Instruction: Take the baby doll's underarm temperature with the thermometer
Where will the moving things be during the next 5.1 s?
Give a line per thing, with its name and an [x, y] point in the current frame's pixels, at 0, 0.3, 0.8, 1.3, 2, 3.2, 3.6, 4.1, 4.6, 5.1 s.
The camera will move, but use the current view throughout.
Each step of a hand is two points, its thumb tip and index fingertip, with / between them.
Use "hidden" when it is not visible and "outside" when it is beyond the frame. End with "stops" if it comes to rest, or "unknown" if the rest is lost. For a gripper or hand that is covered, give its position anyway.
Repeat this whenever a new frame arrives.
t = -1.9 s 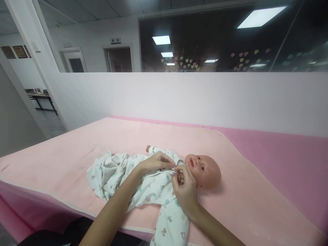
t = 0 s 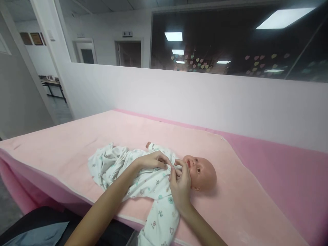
baby doll in white printed onesie: [155, 180] [153, 179] [151, 179] [151, 180] [152, 180] [153, 181] [152, 182] [148, 171] [146, 170] [146, 168]
left hand: [169, 169]/[172, 169] [168, 166]/[172, 167] [166, 167]/[167, 164] [169, 164]/[170, 163] [154, 172]/[157, 168] [151, 172]/[153, 172] [150, 173]/[153, 171] [137, 183]/[139, 171] [138, 176]/[143, 170] [137, 172]/[139, 166]
right hand: [173, 167]/[174, 161] [172, 168]/[173, 160] [172, 166]/[172, 159] [169, 167]/[168, 163] [163, 168]/[157, 167] [159, 168]/[156, 169] [155, 173]/[153, 166] [146, 178]/[142, 176] [143, 172]/[143, 173] [143, 169]/[143, 170]

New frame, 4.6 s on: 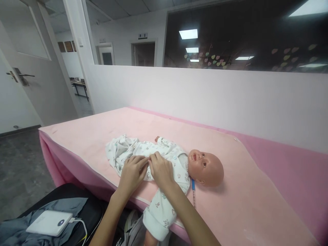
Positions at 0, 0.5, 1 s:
left hand: [146, 163]/[151, 159] [146, 160]/[147, 155] [144, 157]/[146, 150]

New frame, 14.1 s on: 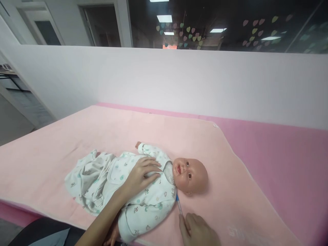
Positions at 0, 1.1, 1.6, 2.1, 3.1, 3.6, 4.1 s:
baby doll in white printed onesie: [138, 181] [139, 183] [138, 190] [132, 188] [137, 183] [137, 181] [138, 185]
left hand: [159, 175]/[162, 172] [157, 169]/[160, 169] [156, 169]/[157, 168] [154, 171]/[157, 167] [140, 178]/[142, 178] [139, 172]/[139, 175] [140, 178]/[141, 174]
right hand: [186, 214]/[190, 230] [160, 168]/[159, 170] [162, 167]/[164, 174] [161, 173]/[161, 174] [143, 181]/[136, 170] [142, 178]/[139, 175] [144, 177]/[141, 176]

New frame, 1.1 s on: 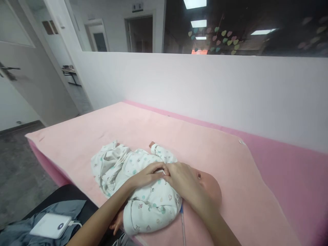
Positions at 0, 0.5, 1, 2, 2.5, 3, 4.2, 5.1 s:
baby doll in white printed onesie: [147, 181] [144, 188] [139, 184] [145, 181] [145, 179] [146, 184] [144, 182] [143, 181]
left hand: [166, 173]/[169, 174] [165, 172]/[167, 172] [162, 174]/[166, 171] [148, 177]/[150, 177] [148, 171]/[148, 174] [149, 177]/[150, 174] [133, 178]/[138, 176] [132, 172]/[138, 165]
right hand: [170, 173]/[168, 175] [171, 173]/[172, 181] [169, 178]/[169, 180] [151, 180]/[146, 169] [150, 178]/[148, 174] [152, 177]/[150, 175] [154, 179]/[152, 181] [153, 181]/[151, 183]

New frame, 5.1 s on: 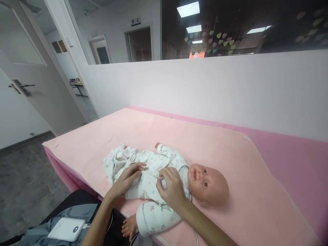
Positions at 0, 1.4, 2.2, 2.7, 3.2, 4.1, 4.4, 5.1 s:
thermometer with blue tip: [197, 239] [197, 239] [197, 239] [197, 239] [198, 193] hidden hidden hidden
baby doll in white printed onesie: [153, 178] [152, 181] [150, 185] [150, 185] [151, 177] [156, 179] [156, 176] [157, 179]
left hand: [142, 171]/[146, 164] [142, 170]/[148, 165] [139, 181]/[143, 175] [166, 178]/[169, 163] [157, 164]/[159, 169] [160, 171]/[163, 176] [165, 153]/[168, 155] [169, 148]/[165, 155]

